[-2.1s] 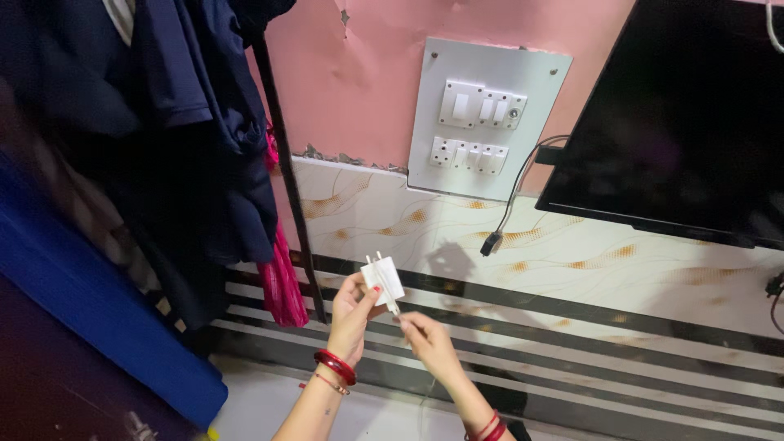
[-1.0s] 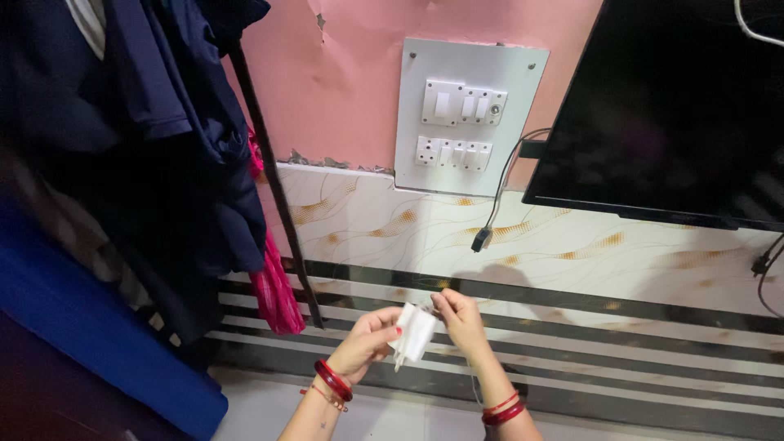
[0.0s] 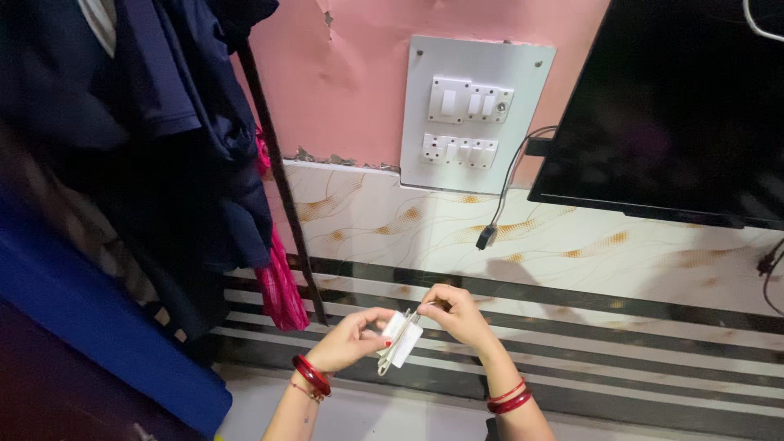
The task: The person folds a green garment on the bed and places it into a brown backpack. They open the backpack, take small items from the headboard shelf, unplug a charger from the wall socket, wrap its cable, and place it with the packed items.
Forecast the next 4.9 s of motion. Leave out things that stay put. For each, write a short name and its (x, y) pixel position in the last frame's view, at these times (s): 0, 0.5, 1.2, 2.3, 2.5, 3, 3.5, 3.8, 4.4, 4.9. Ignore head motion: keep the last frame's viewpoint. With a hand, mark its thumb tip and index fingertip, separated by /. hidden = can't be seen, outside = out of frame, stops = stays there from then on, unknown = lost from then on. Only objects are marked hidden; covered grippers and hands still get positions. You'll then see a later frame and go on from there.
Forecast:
white charger with cable: (399, 339) (351, 291) (339, 403) outside outside hidden hidden hidden hidden hidden
left hand: (388, 342)/(399, 318) (348, 303)/(338, 285) (329, 416)/(324, 386) outside outside unknown
right hand: (421, 308)/(426, 310) (376, 334)/(373, 339) (342, 362)/(338, 364) outside outside unknown

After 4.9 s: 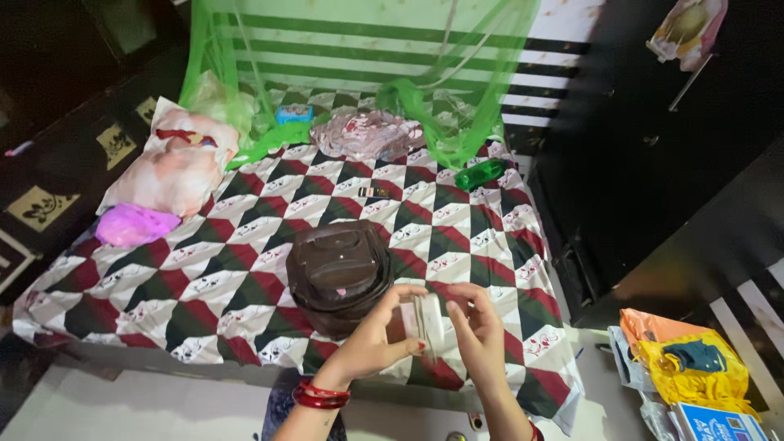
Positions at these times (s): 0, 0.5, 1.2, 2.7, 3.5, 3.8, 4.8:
white charger with cable: (423, 323) (341, 260) (292, 238) (317, 231) (317, 244) (315, 247) (316, 239)
left hand: (421, 347)/(423, 293) (350, 285)/(334, 251) (293, 243)/(280, 232) (317, 244)/(310, 226) (315, 268)/(316, 260) (315, 270)/(317, 264) (312, 259)/(312, 253)
right hand: (446, 309)/(447, 298) (351, 283)/(357, 277) (305, 256)/(311, 250) (326, 252)/(332, 250) (328, 270)/(330, 264) (326, 272)/(329, 266) (330, 262)/(329, 256)

